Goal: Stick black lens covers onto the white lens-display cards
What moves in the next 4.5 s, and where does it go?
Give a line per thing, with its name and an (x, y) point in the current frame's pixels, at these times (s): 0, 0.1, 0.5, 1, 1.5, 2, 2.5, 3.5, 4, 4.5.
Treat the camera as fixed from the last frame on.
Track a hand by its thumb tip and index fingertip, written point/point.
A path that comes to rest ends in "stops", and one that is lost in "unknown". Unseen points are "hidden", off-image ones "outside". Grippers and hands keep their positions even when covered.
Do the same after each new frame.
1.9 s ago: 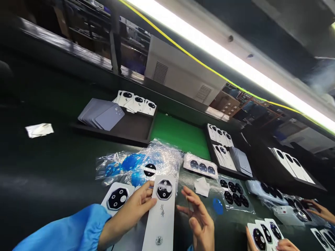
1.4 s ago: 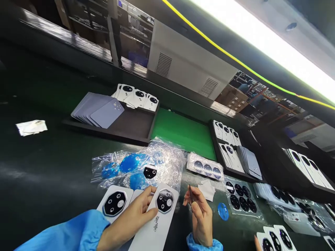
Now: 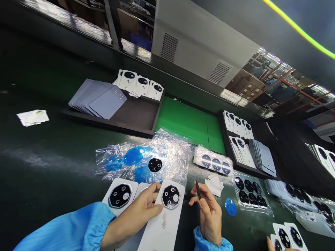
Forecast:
white lens-display card: (163, 222) (163, 221) (164, 221) (164, 222) (162, 224) (162, 227) (163, 225) (161, 229) (164, 231) (162, 229)
black round lens cover: (198, 190) (198, 190) (197, 191) (196, 191) (172, 202) (172, 203) (172, 203) (171, 205) (175, 208) (171, 206)
left hand: (172, 204)/(171, 190) (172, 204)/(171, 191) (172, 204)/(171, 190) (173, 204)/(172, 190) (165, 200)/(168, 189) (165, 203)/(169, 191) (167, 203)/(169, 189) (165, 198)/(168, 195) (170, 200)/(168, 200) (165, 192)/(163, 182)
right hand: (200, 196)/(196, 183) (200, 196)/(196, 183) (200, 195)/(195, 183) (197, 196)/(194, 183) (174, 209)/(178, 191) (173, 210)/(176, 192) (173, 210)/(176, 192) (173, 212)/(173, 195) (175, 215)/(179, 193) (184, 220)/(187, 204)

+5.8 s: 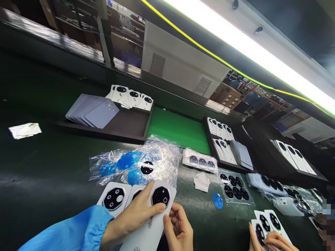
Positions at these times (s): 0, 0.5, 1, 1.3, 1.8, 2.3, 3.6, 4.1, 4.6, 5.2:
white lens-display card: (149, 223) (150, 222) (152, 220) (159, 224) (160, 213) (159, 215) (150, 173) (126, 138) (109, 113) (103, 112)
black round lens cover: (160, 197) (160, 198) (162, 201) (168, 205) (169, 193) (171, 193) (156, 151) hidden hidden hidden
left hand: (165, 201)/(157, 179) (171, 199)/(164, 189) (172, 183)/(165, 187) (175, 187)/(165, 194) (175, 187)/(167, 185) (174, 195)/(170, 190) (156, 168)/(153, 147) unknown
right hand: (165, 214)/(162, 206) (166, 214)/(160, 212) (168, 214)/(162, 215) (177, 198)/(172, 203) (178, 188)/(175, 195) (178, 188)/(176, 197) unknown

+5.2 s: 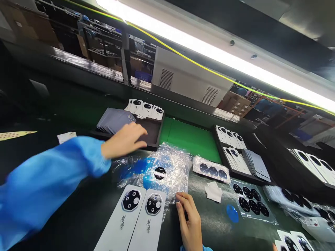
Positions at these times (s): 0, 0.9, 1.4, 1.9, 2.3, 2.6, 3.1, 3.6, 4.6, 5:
white lens-display card: (148, 224) (145, 222) (146, 218) (149, 214) (147, 215) (153, 218) (166, 209) (163, 211) (161, 212) (161, 214)
black round lens cover: (160, 173) (160, 173) (160, 173) (160, 174) (160, 175) (185, 183) (190, 185) (187, 187) stops
left hand: (146, 146)/(145, 139) (143, 223)/(160, 189) (150, 232)/(162, 194) (143, 230)/(154, 196) (145, 226)/(155, 195) (154, 212)/(156, 192) (168, 199)/(161, 184) (167, 201)/(161, 186) (161, 203)/(163, 185) (162, 201)/(164, 188)
right hand: (179, 202)/(172, 197) (164, 188)/(166, 200) (161, 176)/(162, 169) (157, 180)/(158, 168) (158, 183)/(158, 168) (183, 188)/(184, 174) (188, 189)/(192, 178) (186, 191)/(188, 179) (187, 194)/(189, 180) (186, 195)/(188, 180)

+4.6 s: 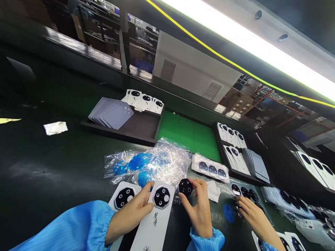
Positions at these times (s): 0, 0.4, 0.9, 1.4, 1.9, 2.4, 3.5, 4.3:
white lens-display card: (155, 218) (154, 221) (154, 223) (153, 222) (153, 223) (153, 221) (148, 217) (144, 216)
black round lens cover: (185, 187) (184, 188) (173, 195) (163, 200) (163, 200) (162, 199) (157, 194) (155, 192)
left hand: (157, 203)/(160, 183) (158, 201)/(160, 185) (159, 198)/(161, 185) (156, 197)/(160, 188) (157, 199)/(161, 187) (158, 196)/(163, 189) (157, 186)/(159, 183) (160, 195)/(156, 178)
right hand: (184, 193)/(187, 179) (183, 194)/(186, 179) (172, 201)/(174, 186) (161, 208)/(164, 191) (161, 207)/(163, 191) (161, 208)/(162, 190) (161, 201)/(164, 183) (165, 194)/(162, 203)

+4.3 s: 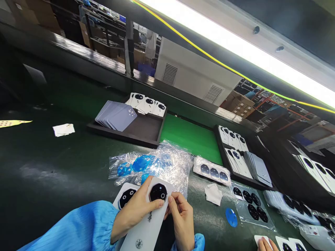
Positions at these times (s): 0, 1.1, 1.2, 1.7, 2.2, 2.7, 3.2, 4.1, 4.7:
white lens-display card: (148, 217) (151, 225) (152, 226) (154, 223) (154, 223) (150, 224) (149, 221) (156, 215) (156, 209)
black round lens cover: (158, 194) (160, 204) (161, 205) (166, 200) (166, 200) (160, 203) (159, 203) (164, 192) (159, 184)
left hand: (164, 196)/(159, 180) (166, 192)/(162, 191) (167, 190)/(160, 193) (164, 207)/(165, 188) (163, 192)/(158, 199) (165, 189)/(156, 197) (164, 188)/(159, 189) (164, 189)/(156, 196) (155, 171)/(153, 182)
right hand: (169, 195)/(165, 204) (170, 193)/(167, 204) (169, 193)/(167, 205) (175, 190)/(171, 201) (174, 190)/(171, 201) (170, 194)/(165, 206) (167, 195)/(164, 202) (170, 193)/(167, 201) (162, 200)/(159, 196)

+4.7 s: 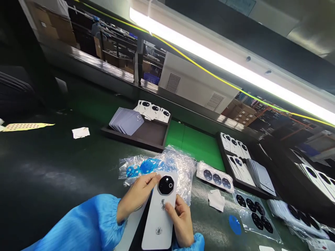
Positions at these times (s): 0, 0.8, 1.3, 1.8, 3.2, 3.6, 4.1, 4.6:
white lens-display card: (162, 211) (171, 199) (172, 200) (170, 200) (133, 125) stops
white lens-display card: (129, 229) (127, 219) (131, 213) (130, 208) hidden (161, 223) (175, 212) (174, 207)
black round lens cover: (166, 185) (177, 179) (179, 179) (179, 177) hidden hidden hidden hidden
left hand: (163, 173)/(159, 184) (121, 206)/(143, 186) (120, 208)/(141, 186) (121, 209)/(138, 186) unknown
right hand: (168, 200)/(165, 197) (176, 193)/(172, 192) (178, 192)/(174, 192) (178, 189)/(176, 193) (151, 137)/(155, 135) (193, 197)/(185, 198) (188, 200)/(180, 201) (186, 197)/(180, 199)

